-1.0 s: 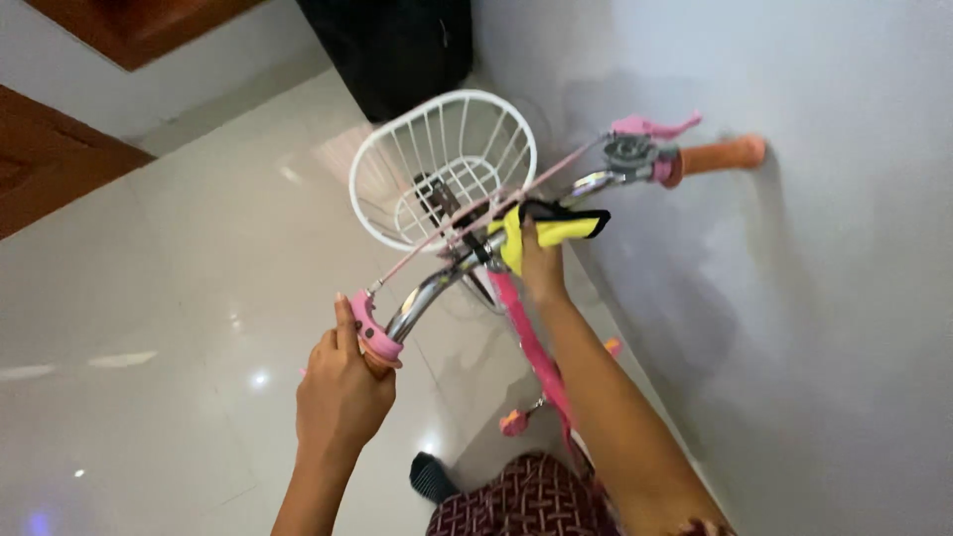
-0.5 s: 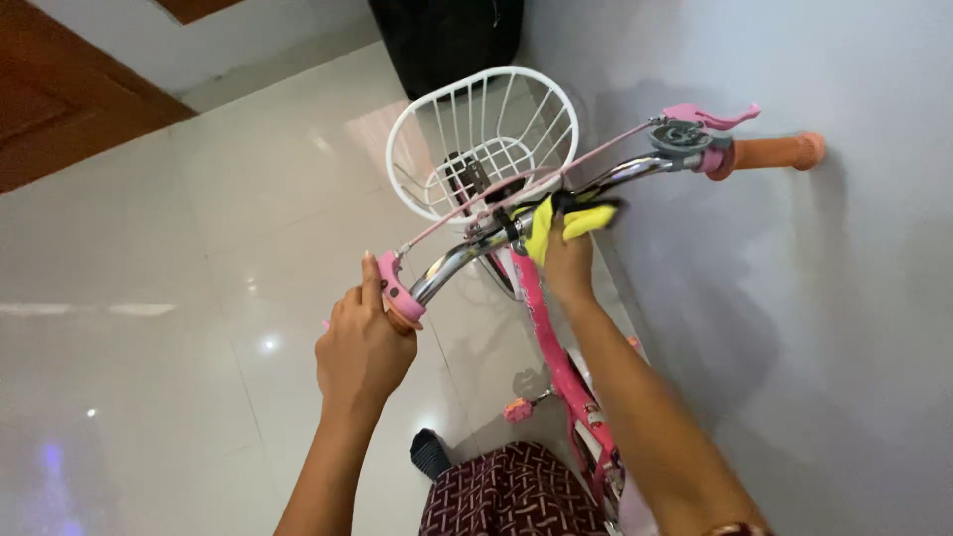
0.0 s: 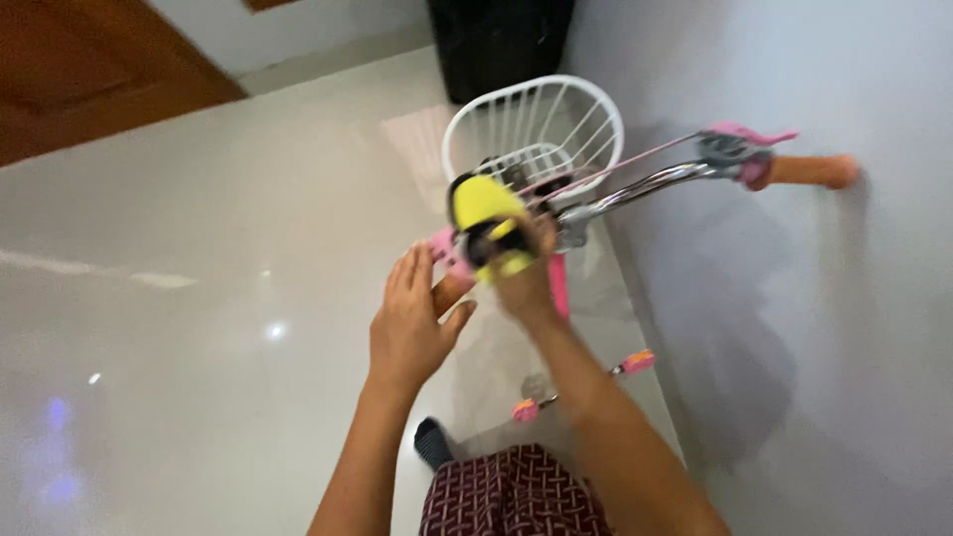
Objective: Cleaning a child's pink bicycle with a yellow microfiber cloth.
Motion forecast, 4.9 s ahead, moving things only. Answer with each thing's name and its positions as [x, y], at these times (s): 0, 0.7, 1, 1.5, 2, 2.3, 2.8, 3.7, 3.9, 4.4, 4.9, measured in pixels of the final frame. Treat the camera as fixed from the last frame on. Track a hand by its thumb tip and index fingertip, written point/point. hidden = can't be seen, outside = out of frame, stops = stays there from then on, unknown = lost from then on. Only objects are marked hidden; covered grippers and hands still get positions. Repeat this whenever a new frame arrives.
yellow and black microfiber cloth: [488, 223] [551, 231] [492, 252] [488, 240] [471, 272] [528, 233] [542, 227] [652, 195] [621, 218] [615, 212] [620, 201]
left hand: [467, 313]/[422, 253] [396, 322]/[376, 284] [401, 328]/[377, 289] [448, 331]/[379, 283] [423, 310]/[410, 256] [425, 311]/[411, 254] [426, 303]/[415, 254] [427, 304]/[425, 256] [427, 303]/[424, 253] [431, 291]/[422, 249] [434, 287]/[421, 246]
right hand: [488, 254]/[506, 223] [533, 221]/[538, 230] [477, 271]/[492, 241] [479, 255]/[486, 225] [440, 294]/[454, 258] [509, 223]/[508, 223] [510, 226]/[515, 223] [640, 169]/[630, 176] [605, 192]/[605, 192] [597, 186]/[601, 191] [604, 174]/[607, 179]

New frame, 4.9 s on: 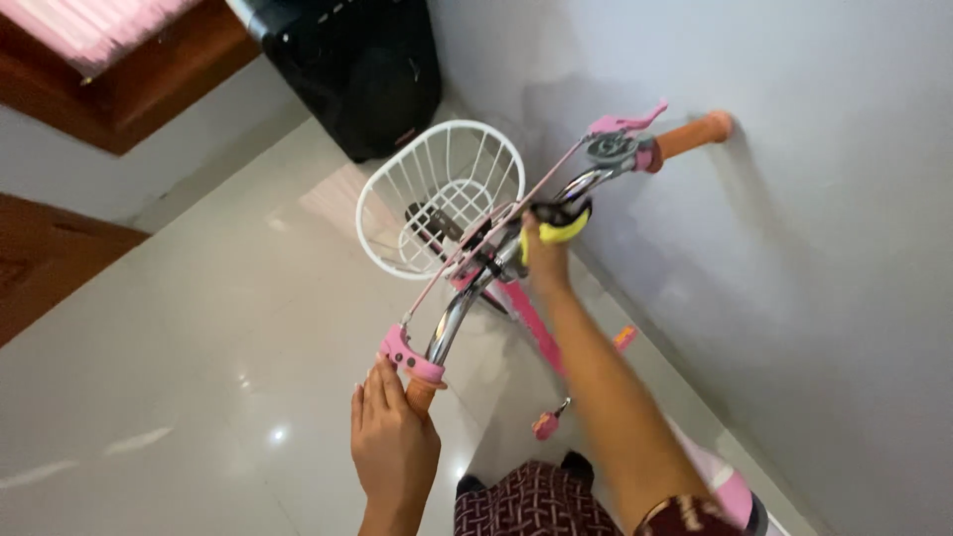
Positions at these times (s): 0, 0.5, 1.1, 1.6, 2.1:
yellow and black microfiber cloth: [557, 225] [561, 222] [556, 237] [466, 308] [476, 293]
right hand: [533, 207]/[538, 207] [533, 209]/[545, 204] [523, 238]/[527, 238] [444, 326]/[452, 315] [462, 309]/[458, 286]

